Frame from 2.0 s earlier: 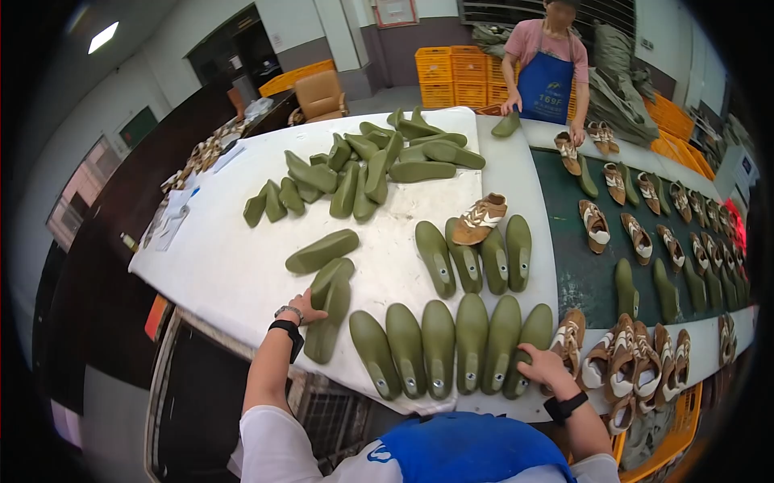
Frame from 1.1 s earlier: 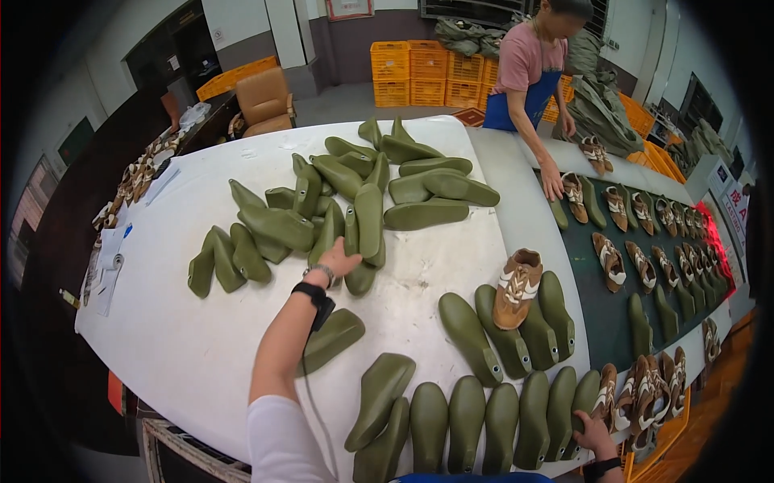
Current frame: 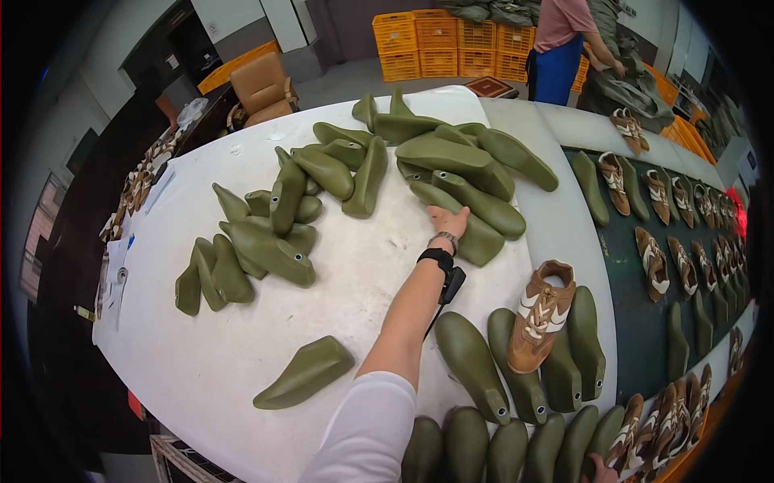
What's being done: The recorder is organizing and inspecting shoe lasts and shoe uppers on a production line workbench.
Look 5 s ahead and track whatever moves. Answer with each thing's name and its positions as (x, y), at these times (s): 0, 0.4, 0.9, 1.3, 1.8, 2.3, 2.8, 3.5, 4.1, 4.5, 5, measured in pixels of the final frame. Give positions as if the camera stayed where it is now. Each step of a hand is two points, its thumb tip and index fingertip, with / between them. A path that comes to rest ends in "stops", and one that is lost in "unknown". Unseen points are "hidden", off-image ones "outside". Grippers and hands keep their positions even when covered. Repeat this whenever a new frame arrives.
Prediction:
green shoe last: (273, 252) (275, 243) (387, 260) (443, 239) stops
green shoe last: (287, 192) (287, 192) (287, 192) (294, 175) (310, 208) (434, 464) (450, 422) stops
green shoe last: (281, 205) (281, 205) (281, 205) (281, 205) (281, 205) (281, 205) (287, 206) (374, 267) (401, 317) (455, 395) (438, 378)
left hand: (468, 210)/(424, 208) (321, 244)/(293, 216) (390, 281)/(390, 275) (320, 199)/(294, 181) (308, 221)/(319, 224) outside/(382, 469) (326, 207)/(325, 199) (339, 272)/(341, 249) (464, 330)/(469, 284) (447, 432)/(475, 413) (401, 439)/(413, 415)
right hand: (586, 476)/(592, 455) (588, 473)/(595, 451) (587, 468)/(595, 446) (589, 469)/(597, 446) (586, 469)/(593, 448) (585, 466)/(594, 447) (589, 471)/(597, 451) (589, 463)/(598, 442) (589, 456)/(597, 435) stops

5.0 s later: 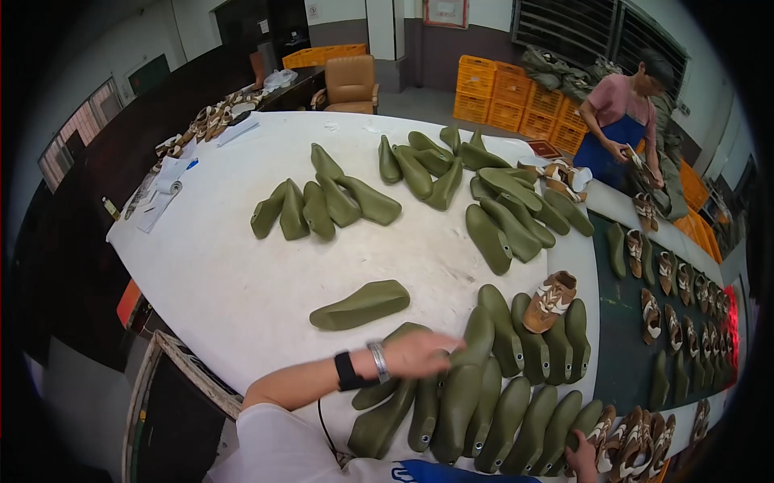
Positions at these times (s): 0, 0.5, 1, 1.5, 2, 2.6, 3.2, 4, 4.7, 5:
green shoe last: (293, 211) (286, 205) (320, 213) (426, 233) (421, 246) stops
green shoe last: (318, 211) (318, 211) (342, 219) (478, 239) (470, 250) stops
green shoe last: (339, 200) (339, 200) (361, 212) (417, 205) (418, 204) (471, 369) (493, 367) stops
green shoe last: (371, 200) (371, 200) (379, 198) (403, 186) stops
green shoe last: (445, 186) (445, 186) (445, 186) (445, 186) (445, 186) (445, 186) (448, 181) (440, 307) (526, 436) (538, 427)
left hand: (437, 362)/(452, 340) (299, 230)/(273, 215) (318, 250)/(305, 222) (443, 264)/(441, 255) (392, 208)/(384, 198) (483, 323)/(478, 315) (459, 205)/(441, 184) (405, 317)/(417, 321) (495, 465)/(501, 432) (502, 466)/(510, 438)
right hand: (566, 450)/(576, 432) (573, 458)/(579, 438) (570, 461)/(580, 441) (568, 457)/(577, 438) (563, 459)/(574, 441) (560, 452)/(571, 436) (558, 462)/(569, 443) (558, 449)/(569, 433) (556, 442)/(567, 426) (550, 454)/(573, 427)

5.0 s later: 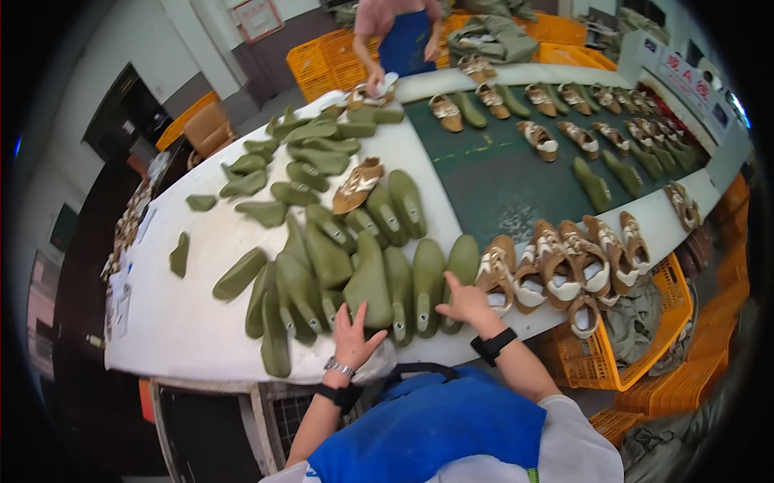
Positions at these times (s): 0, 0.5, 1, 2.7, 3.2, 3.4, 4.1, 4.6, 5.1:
green shoe last: (460, 278) (488, 245) (522, 182) (542, 168) stops
green shoe last: (427, 286) (427, 286) (427, 286) (427, 286) (427, 286) (421, 282) (437, 261) (460, 197) (457, 184)
brown and white shoe upper: (357, 185) (357, 185) (357, 185) (477, 166) (494, 149) (501, 148) stops
left hand: (382, 335)/(360, 304) (394, 324)/(380, 295) (390, 337)/(373, 317) (408, 229)/(398, 219) (422, 314)/(409, 290) (423, 314)/(408, 286) (424, 264)/(414, 255) (459, 202)/(445, 191) (468, 200)/(457, 185)
right hand: (441, 308)/(450, 273) (505, 237)/(501, 227) (529, 188)/(521, 180) (500, 188)/(501, 180) (503, 178)/(493, 170) (524, 195)/(509, 187) (644, 171)/(640, 159) (674, 154)/(671, 153) (562, 288)/(558, 277)

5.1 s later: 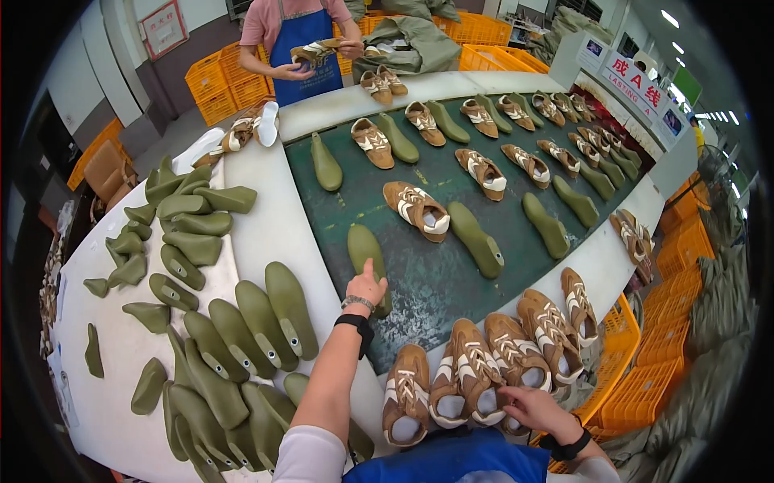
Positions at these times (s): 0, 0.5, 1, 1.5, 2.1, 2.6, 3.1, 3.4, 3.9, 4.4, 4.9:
green shoe last: (368, 266) (386, 271) (386, 271) (386, 271) (386, 271) (386, 271) (391, 264) (396, 279) (404, 287) stops
green shoe last: (327, 413) (327, 413) (327, 413) (327, 413) (327, 413) (327, 413) (327, 413) (327, 413) (320, 431) (331, 417) (340, 410)
green shoe last: hidden hidden hidden hidden hidden (288, 416) (288, 416) (288, 416) (293, 409) (308, 409) (312, 407)
brown and white shoe upper: (478, 371) (476, 363) (409, 384) (393, 422) (383, 404) (357, 249) (349, 234) stops
left hand: (383, 282)/(368, 259) (422, 389)/(418, 357) (386, 398)/(415, 377) (327, 411)/(399, 379) (331, 383)/(364, 370) (344, 436)/(323, 422) (351, 432)/(321, 417) (353, 430)/(317, 414) (319, 428)/(282, 418) (336, 424)/(294, 409) (325, 418)/(303, 406)
right hand: (507, 412)/(502, 396) (491, 417)/(492, 405) (456, 461)/(455, 450) outside/(435, 482) (405, 424)/(398, 398) (367, 270)/(363, 256) (395, 277)/(390, 253) (397, 290)/(384, 270) (361, 445)/(336, 426) (341, 430)/(329, 402) (343, 432)/(335, 395)

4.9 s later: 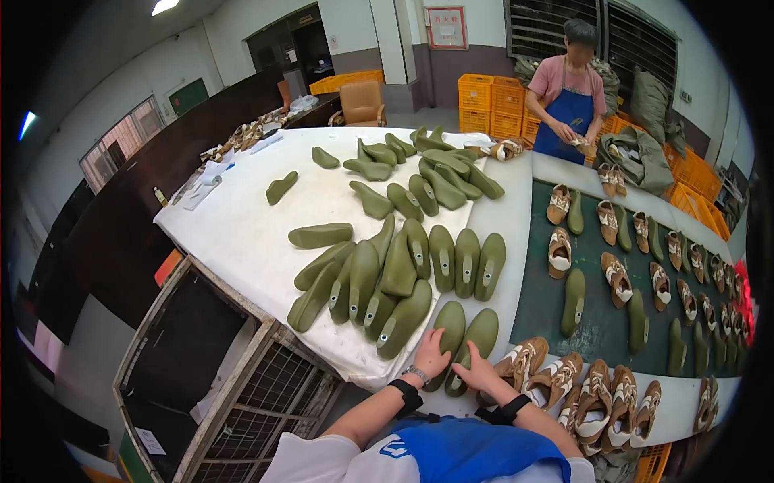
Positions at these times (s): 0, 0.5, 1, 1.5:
left hand: (448, 353)/(444, 331) (447, 354)/(444, 337) (445, 358)/(444, 339) (319, 279)/(301, 270)

